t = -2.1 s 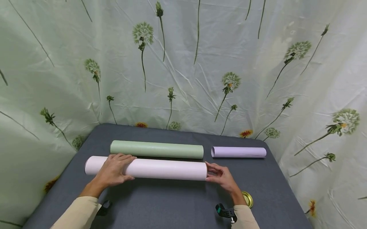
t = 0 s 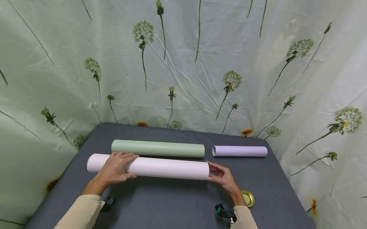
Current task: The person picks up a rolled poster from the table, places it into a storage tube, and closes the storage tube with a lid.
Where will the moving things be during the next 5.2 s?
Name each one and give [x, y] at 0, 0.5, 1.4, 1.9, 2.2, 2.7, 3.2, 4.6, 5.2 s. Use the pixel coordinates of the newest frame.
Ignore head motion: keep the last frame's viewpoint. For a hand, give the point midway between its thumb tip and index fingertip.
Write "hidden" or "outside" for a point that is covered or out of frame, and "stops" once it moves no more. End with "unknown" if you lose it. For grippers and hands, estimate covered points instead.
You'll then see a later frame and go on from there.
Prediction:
right hand: [206, 172] [206, 169] [191, 168] [186, 167] stops

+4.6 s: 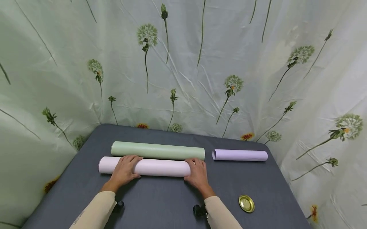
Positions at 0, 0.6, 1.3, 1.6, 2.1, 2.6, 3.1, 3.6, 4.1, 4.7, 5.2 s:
left hand: [139, 168] [139, 168] [142, 157] [144, 149] stops
right hand: [183, 170] [184, 170] [203, 161] [222, 157] [233, 154] [232, 154] [229, 155] [229, 155] [229, 155] stops

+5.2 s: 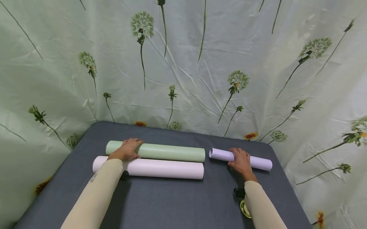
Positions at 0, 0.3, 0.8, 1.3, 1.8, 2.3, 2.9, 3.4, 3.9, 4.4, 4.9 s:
light green storage tube: [155, 151] [155, 151] [154, 150] [154, 148] [150, 146] [145, 149] [141, 155] [136, 161] stops
rolled lavender poster: [240, 159] [241, 159] [242, 157] [245, 158] [246, 158] [247, 160] [247, 165] [247, 167] [243, 171] [240, 170] [236, 170]
left hand: [140, 150] [140, 150] [141, 149] [139, 146] [134, 144] [128, 148] [123, 154] [119, 161] [118, 164] stops
right hand: [228, 158] [229, 158] [230, 156] [231, 156] [233, 157] [233, 158] [233, 164] [233, 167] [230, 170] [225, 170] [222, 170]

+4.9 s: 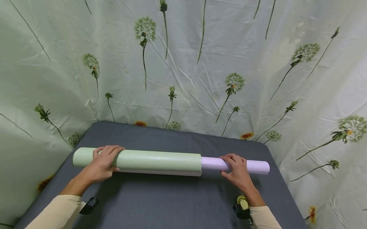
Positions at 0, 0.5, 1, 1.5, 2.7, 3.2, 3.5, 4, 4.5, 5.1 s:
rolled lavender poster: [233, 165] [231, 166] [228, 166] [226, 164] [218, 158] [216, 156] [215, 157] [212, 156] [209, 157] [207, 158]
right hand: [220, 167] [217, 167] [215, 167] [211, 166] [203, 160] [202, 159] [202, 159] [201, 157] [199, 154] [197, 156]

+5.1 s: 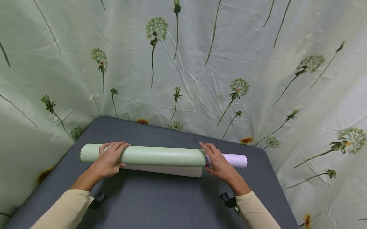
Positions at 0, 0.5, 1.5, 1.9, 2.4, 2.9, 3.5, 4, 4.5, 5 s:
right hand: [201, 157] [201, 157] [247, 155] [244, 162] [240, 164] [240, 165] [235, 164] [232, 164] [227, 165] [223, 164]

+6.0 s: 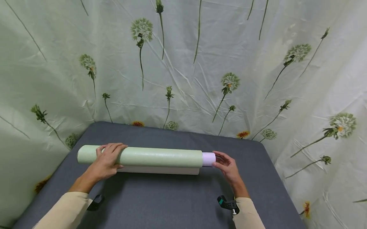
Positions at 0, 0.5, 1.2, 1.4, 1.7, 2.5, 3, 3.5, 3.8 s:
right hand: [212, 159] [208, 160] [205, 161] [203, 162] [201, 162] [205, 163] [221, 167] [234, 184] [238, 193]

